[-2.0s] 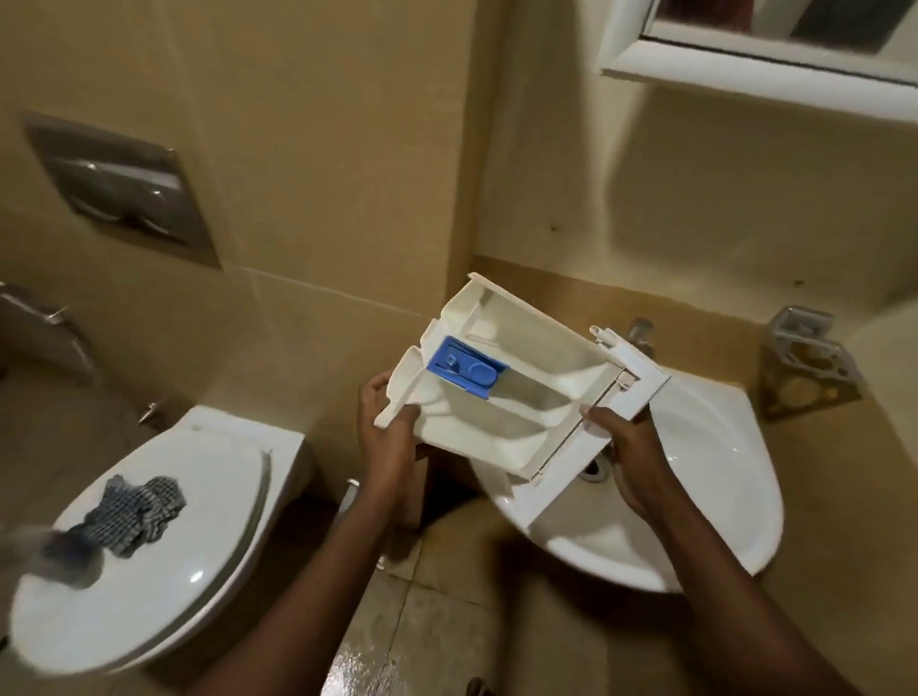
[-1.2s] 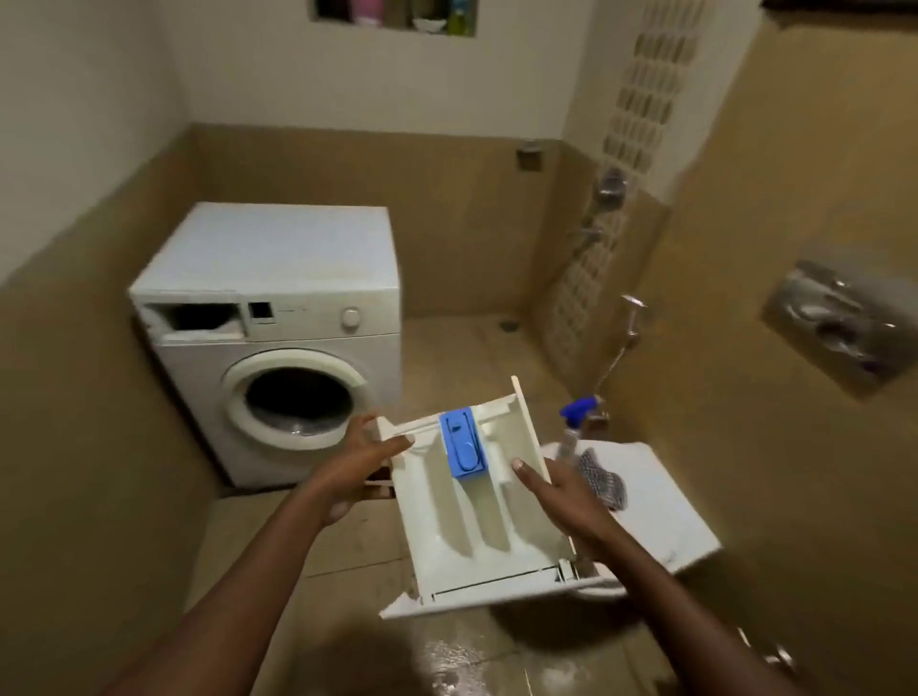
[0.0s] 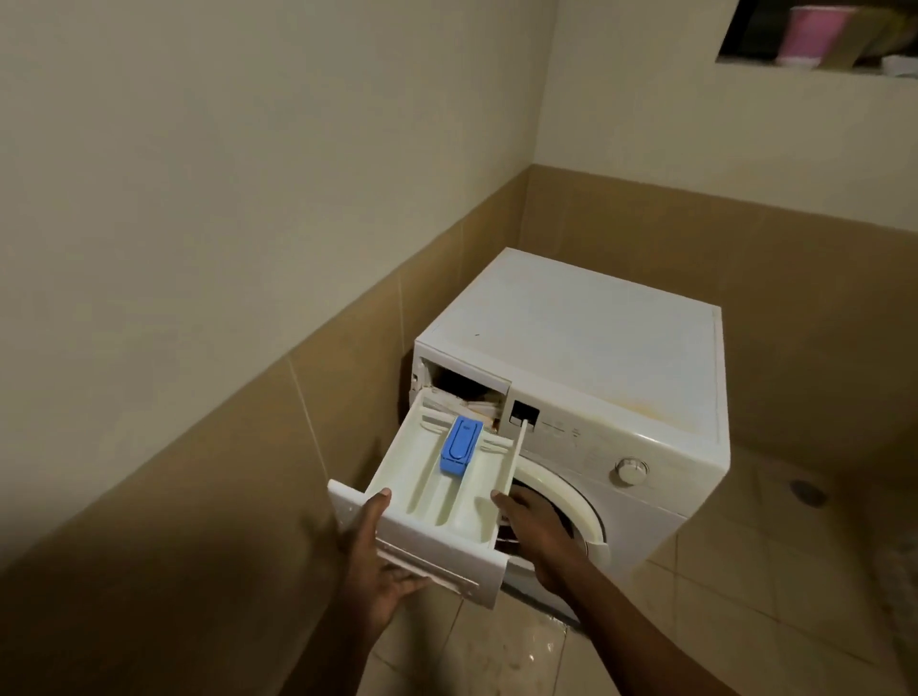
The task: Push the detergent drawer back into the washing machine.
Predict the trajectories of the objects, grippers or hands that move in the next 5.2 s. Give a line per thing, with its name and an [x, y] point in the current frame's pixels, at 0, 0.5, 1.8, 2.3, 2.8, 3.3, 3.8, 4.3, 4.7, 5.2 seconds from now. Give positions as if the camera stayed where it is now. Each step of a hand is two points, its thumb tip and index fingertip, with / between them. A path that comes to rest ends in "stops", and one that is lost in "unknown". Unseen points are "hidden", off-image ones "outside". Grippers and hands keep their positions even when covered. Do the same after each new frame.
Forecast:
white detergent drawer with blue insert: [438, 495] [426, 437] [425, 425] [427, 422] [435, 414] [431, 402] [441, 394] [452, 384] [459, 379] [463, 380]
left hand: [398, 501]/[393, 504] [394, 432]/[377, 448] [394, 422]/[377, 435] [397, 415]/[381, 427] [407, 401]/[392, 416] [412, 393]/[393, 409] [431, 370]/[414, 391] [453, 360]/[431, 381] [462, 340]/[428, 373] [459, 357]/[459, 378]
right hand: [494, 495]/[491, 494] [460, 452]/[465, 442] [457, 442]/[462, 432] [456, 443]/[461, 434] [480, 421]/[482, 421] [450, 382]/[484, 352] [458, 407]/[487, 353] [472, 394]/[489, 357] [478, 391]/[490, 359] [525, 344]/[535, 347]

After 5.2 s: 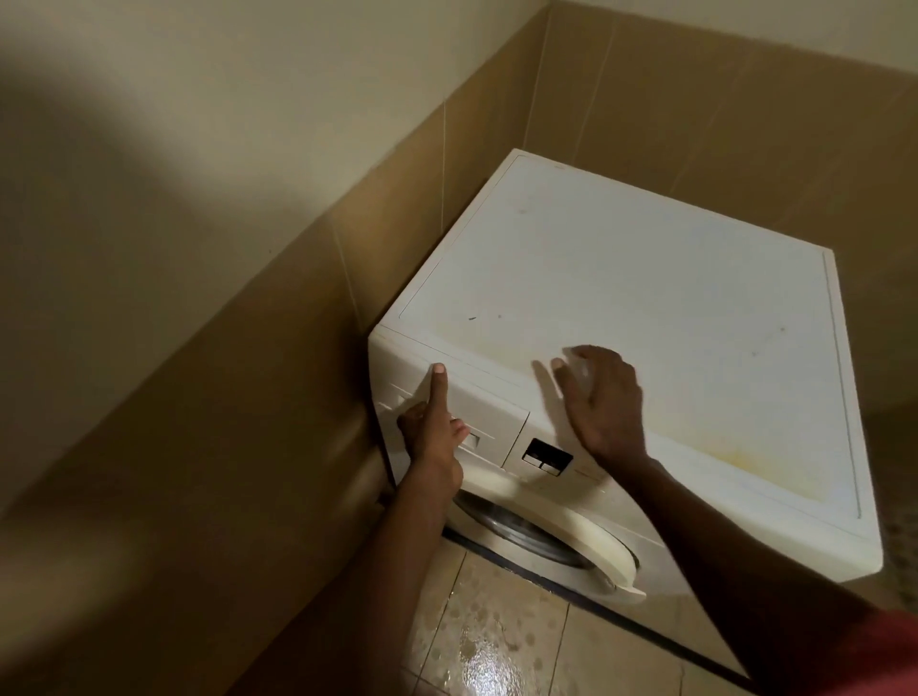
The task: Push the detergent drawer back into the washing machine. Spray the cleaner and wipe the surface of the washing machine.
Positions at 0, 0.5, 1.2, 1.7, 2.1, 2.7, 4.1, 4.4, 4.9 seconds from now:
white detergent drawer with blue insert: [450, 403] [456, 403] [426, 436] [408, 465] [406, 465] [435, 417] [443, 413] stops
left hand: [444, 370]/[445, 396] [462, 380]/[448, 397] [436, 416]/[408, 430] [405, 487]/[380, 483] [401, 487]/[380, 483] [443, 408]/[423, 414] [493, 394]/[481, 389] [574, 451]/[573, 446] [766, 665]/[764, 643]
right hand: [557, 362]/[569, 353] [562, 373]/[578, 372] [557, 379]/[580, 373] [555, 382]/[580, 375] [559, 380]/[580, 377] [561, 377]/[577, 378] [637, 456]/[641, 425] [779, 554]/[771, 521] outside

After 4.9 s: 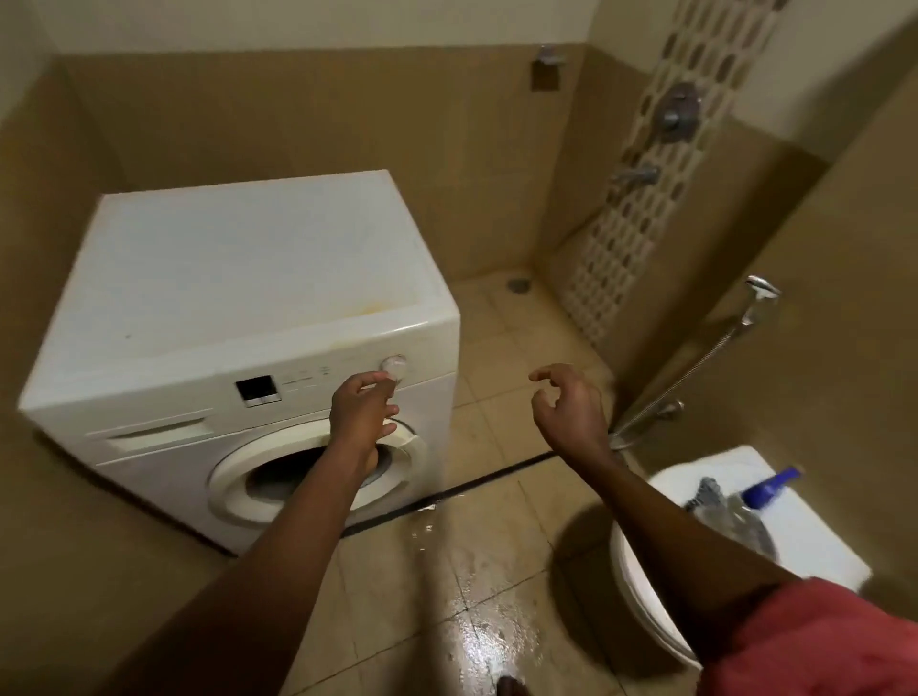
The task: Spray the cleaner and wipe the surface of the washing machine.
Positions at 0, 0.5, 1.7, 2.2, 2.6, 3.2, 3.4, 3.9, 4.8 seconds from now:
clear spray bottle with blue nozzle: [749, 519] [749, 519] [744, 526] [674, 517] [505, 527] [233, 522] [157, 532] [104, 522] [161, 510]
black and white checkered cloth: [706, 497] [706, 497] [757, 520] [739, 525] [603, 460] [349, 317] [293, 287] [203, 236] [173, 347]
left hand: [391, 383]/[393, 377] [669, 449]/[647, 432] [807, 532]/[755, 481] [713, 495]/[694, 475] [543, 454]/[538, 450] [238, 420]/[222, 419] [153, 425]/[133, 430] [94, 423]/[75, 433] [166, 427]/[149, 426]
right hand: [543, 393]/[532, 376] [866, 471]/[861, 451] [720, 548]/[730, 523] [732, 502]/[704, 508] [590, 455]/[581, 450] [339, 314]/[341, 299] [278, 281]/[280, 267] [190, 233]/[188, 223] [182, 376]/[176, 357]

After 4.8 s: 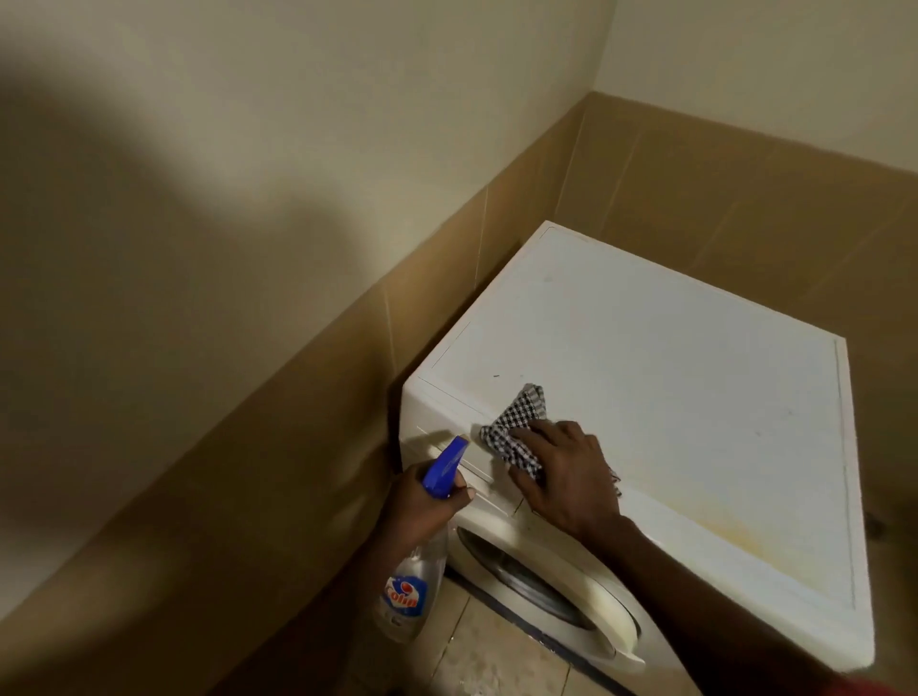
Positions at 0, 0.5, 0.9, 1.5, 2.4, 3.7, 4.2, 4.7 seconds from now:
clear spray bottle with blue nozzle: [416, 560] [381, 540] [374, 528] [353, 513] [366, 523] [525, 607] [556, 620] [481, 586]
black and white checkered cloth: [522, 428] [492, 413] [469, 404] [434, 373] [467, 418] [758, 463] [734, 520] [655, 508]
left hand: [469, 496]/[461, 488] [431, 466]/[420, 459] [425, 459]/[416, 451] [401, 445]/[391, 441] [416, 457]/[403, 449] [597, 563]/[584, 550] [630, 578]/[621, 554] [545, 530]/[538, 515]
right hand: [513, 467]/[517, 435] [472, 446]/[465, 409] [456, 452]/[445, 409] [405, 394]/[409, 371] [454, 453]/[444, 416] [764, 465]/[756, 449] [719, 538]/[718, 504] [620, 526]/[628, 493]

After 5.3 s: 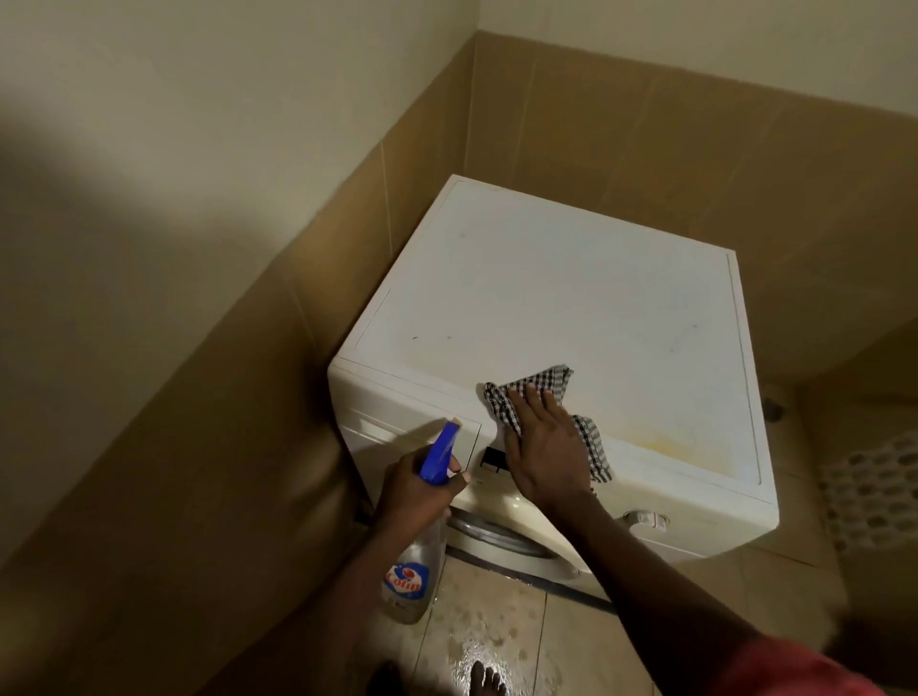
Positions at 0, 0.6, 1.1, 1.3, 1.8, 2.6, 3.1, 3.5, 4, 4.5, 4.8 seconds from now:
clear spray bottle with blue nozzle: [416, 548] [376, 549] [344, 544] [328, 544] [355, 555] [546, 567] [601, 589] [551, 584] [505, 579] [474, 582] [442, 582]
black and white checkered cloth: [539, 408] [492, 411] [430, 376] [422, 390] [501, 416] [799, 431] [838, 455] [721, 460] [654, 455] [603, 444] [568, 439]
left hand: [469, 477]/[456, 468] [429, 473]/[417, 464] [399, 463]/[383, 456] [385, 461]/[370, 454] [418, 478]/[405, 474] [617, 513]/[603, 501] [677, 540]/[657, 516] [614, 528]/[604, 514] [567, 513]/[550, 504] [526, 509]/[514, 500] [496, 504]/[478, 498]
right hand: [512, 427]/[520, 395] [460, 439]/[467, 403] [403, 398]/[409, 363] [399, 425]/[396, 383] [490, 441]/[475, 405] [824, 433]/[811, 419] [856, 463]/[857, 437] [686, 466]/[689, 439] [620, 479]/[626, 443] [568, 470]/[573, 427] [533, 473]/[541, 428]

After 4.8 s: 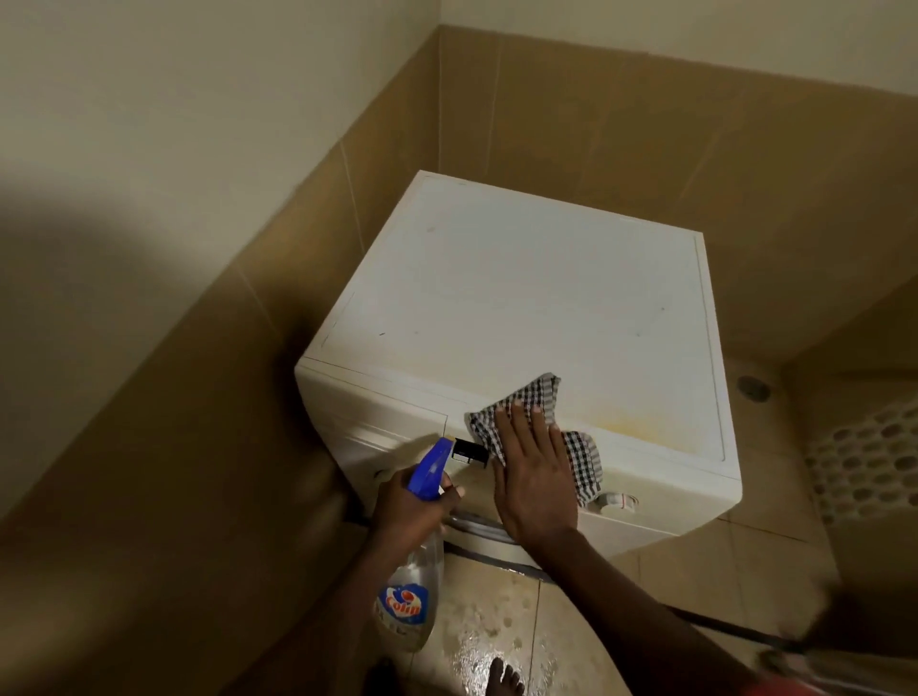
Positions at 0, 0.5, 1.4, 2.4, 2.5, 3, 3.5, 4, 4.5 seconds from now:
clear spray bottle with blue nozzle: [412, 571] [380, 569] [369, 549] [620, 575] [619, 576] [534, 557] [479, 556] [423, 558] [374, 565]
black and white checkered cloth: [532, 425] [472, 401] [497, 410] [841, 442] [790, 451] [720, 474] [649, 438] [573, 426] [561, 416]
left hand: [463, 493]/[446, 487] [432, 492]/[416, 486] [423, 477]/[409, 472] [709, 533]/[691, 522] [701, 533]/[687, 521] [602, 510]/[591, 493] [543, 499]/[532, 491] [488, 497]/[477, 486] [421, 491]/[409, 484]
right hand: [499, 460]/[506, 416] [442, 431]/[442, 392] [486, 442]/[472, 403] [868, 455]/[870, 433] [807, 461]/[808, 434] [684, 497]/[710, 466] [609, 442]/[627, 420] [532, 443]/[548, 409] [525, 425]/[535, 401]

